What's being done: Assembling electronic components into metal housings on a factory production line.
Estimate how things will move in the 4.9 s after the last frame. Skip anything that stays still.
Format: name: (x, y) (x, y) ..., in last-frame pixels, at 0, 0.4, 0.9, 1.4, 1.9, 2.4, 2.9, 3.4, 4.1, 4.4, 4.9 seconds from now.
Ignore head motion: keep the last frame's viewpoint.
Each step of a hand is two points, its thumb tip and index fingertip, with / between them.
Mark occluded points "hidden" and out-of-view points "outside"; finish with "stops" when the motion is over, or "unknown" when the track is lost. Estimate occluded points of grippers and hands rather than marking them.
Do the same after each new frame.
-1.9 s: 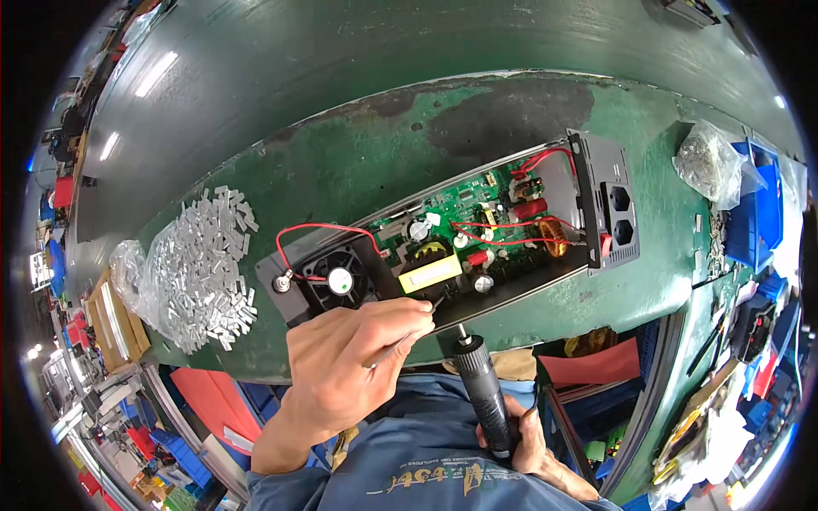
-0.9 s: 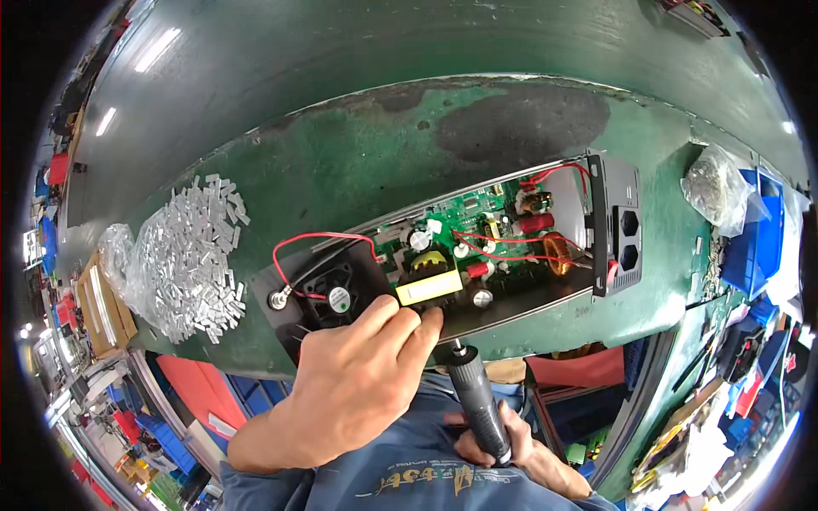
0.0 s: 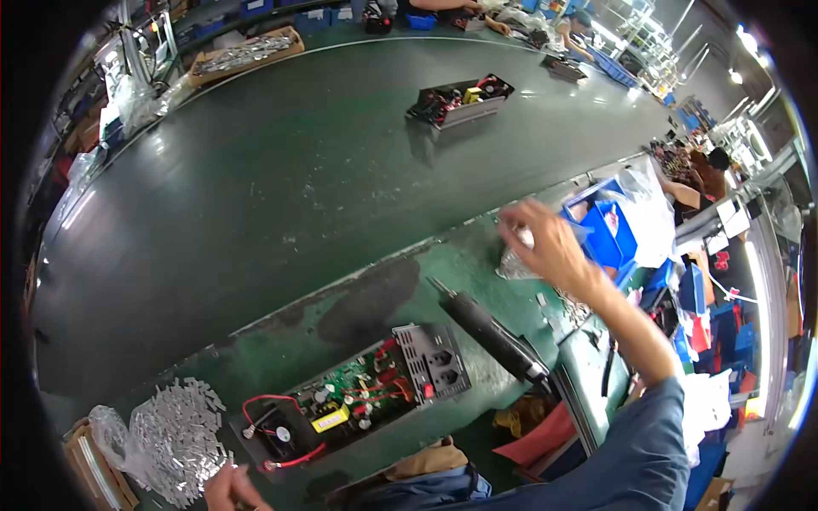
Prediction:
open inverter housing with loose end panels: (460, 102) (450, 104) (418, 158) (258, 292) (262, 323) stops
metal tweezers: hidden hidden hidden hidden hidden hidden hidden hidden (361, 455) (350, 452) (349, 438)
small metal clamp plate: hidden hidden hidden hidden hidden hidden (215, 459) (276, 461) (408, 440) (405, 441) (387, 411)
left hand: (243, 474)/(231, 464) (264, 486)/(235, 484) (256, 477)/(238, 471) (251, 466)/(243, 457) (251, 471)/(246, 463) (206, 471)/(202, 460) (204, 461)/(198, 455) (353, 502)/(338, 474) (361, 456)/(348, 442) (362, 456)/(353, 440) (359, 433)/(351, 426)
right hand: (504, 231)/(504, 217) (486, 118)/(477, 99) (460, 178)/(455, 159) (303, 305)/(290, 286) (345, 277)/(335, 255) (542, 301)/(540, 290) (495, 384)/(488, 376) (371, 506)/(359, 498) (416, 437)/(405, 426) (412, 438)/(403, 427) (449, 402)/(452, 394)

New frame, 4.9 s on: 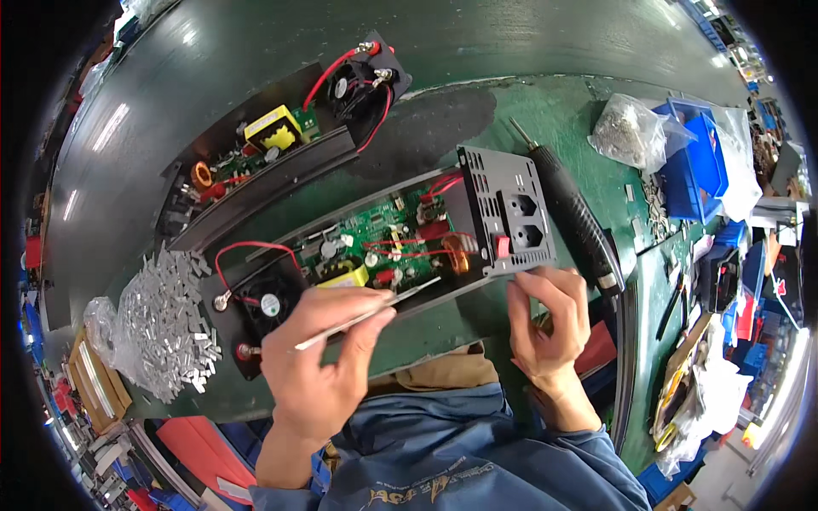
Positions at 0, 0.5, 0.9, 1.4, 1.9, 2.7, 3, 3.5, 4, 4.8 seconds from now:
black electric screwdriver: (578, 217) (578, 217) (548, 357) (473, 376) (471, 378) (475, 384) (475, 384) (474, 385) (478, 377) (579, 144)
metal tweezers: (362, 317) (396, 320) (384, 298) (379, 294) (388, 304) (392, 332) (414, 336) (428, 335) (425, 336) (429, 267)
left hand: (378, 311)/(368, 297) (407, 307)/(403, 294) (404, 299)/(398, 284) (397, 289)/(393, 278) (406, 300)/(400, 286) (406, 323)/(403, 305) (398, 335)/(402, 292) (406, 323)/(415, 290) (404, 323)/(418, 286) (426, 355)/(369, 198)
right hand: (510, 287)/(523, 275) (600, 256)/(626, 228) (514, 402)/(522, 374) (494, 405)/(480, 379) (503, 398)/(466, 394) (495, 413)/(454, 407) (489, 415)/(459, 407) (517, 394)/(456, 397) (517, 380)/(458, 396) (450, 317)/(437, 270)

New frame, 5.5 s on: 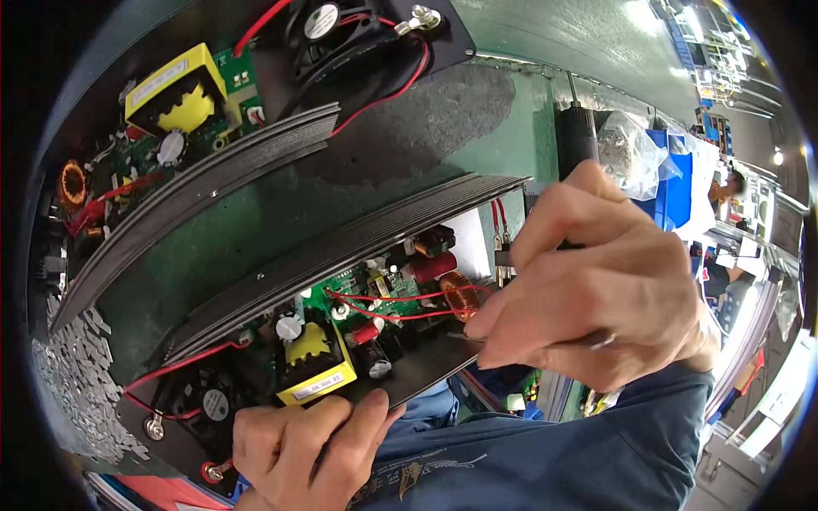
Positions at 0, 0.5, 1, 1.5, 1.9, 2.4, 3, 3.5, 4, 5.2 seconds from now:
open inverter housing with socket panel: (351, 319) (350, 317) (342, 313) (345, 286) stops
black electric screwdriver: (578, 147) (578, 147) (578, 147) (578, 147) (578, 147) (578, 147) (578, 147) (578, 147) (578, 147) (421, 404)
metal tweezers: (550, 339) (503, 350) (547, 315) (198, 501) (167, 470) (186, 490) (218, 500) (323, 499) (337, 444) (347, 411)
small metal clamp plate: hidden hidden hidden hidden hidden hidden (305, 492) (428, 456) (449, 411) (411, 339)
left hand: (379, 414)/(370, 403) (373, 408)/(366, 399) (371, 409)/(361, 398) (237, 497)/(218, 494) (187, 482)/(188, 466) (185, 491)/(181, 473) (221, 505)/(207, 489) (348, 510)/(318, 476) (368, 447)/(347, 429) (366, 375)/(375, 375)
right hand: (506, 352)/(489, 329) (491, 341)/(474, 327) (491, 363)/(503, 348) outside unknown

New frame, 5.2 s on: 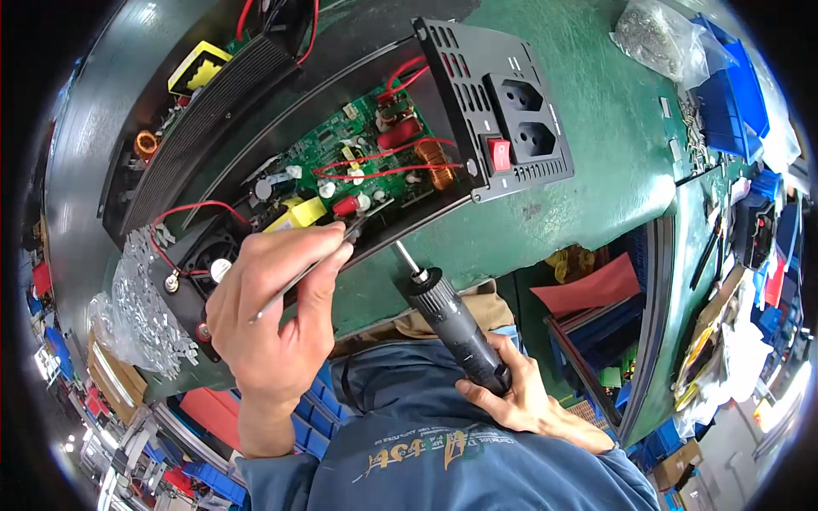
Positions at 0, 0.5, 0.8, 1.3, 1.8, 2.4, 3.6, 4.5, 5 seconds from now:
open inverter housing with socket panel: (358, 179) (358, 179) (358, 179) (358, 179) (358, 179) (358, 179) (386, 253) (333, 220) (256, 282)
black electric screwdriver: (456, 330) (461, 338) (459, 338) (457, 339) (452, 338) (451, 337) (609, 264) (600, 189) (600, 189)
metal tweezers: (304, 273) (316, 276) (315, 282) (261, 416) (396, 302) (397, 303) hidden (261, 425) (274, 432)
left hand: (339, 248)/(326, 233) (347, 253)/(325, 241) (347, 259)/(327, 242) (326, 303)/(307, 278) (354, 278)/(364, 231) (360, 284)/(375, 228) (318, 248)/(290, 280) (196, 378)/(278, 349) (200, 358)/(196, 307)
right hand: (454, 390)/(470, 336) (515, 349)/(459, 355) (510, 349)/(453, 351) (474, 381)/(453, 354) (475, 378)/(454, 361) (511, 356)/(451, 358) (575, 292)/(587, 252) (505, 242)/(499, 226) (312, 420)/(287, 374)

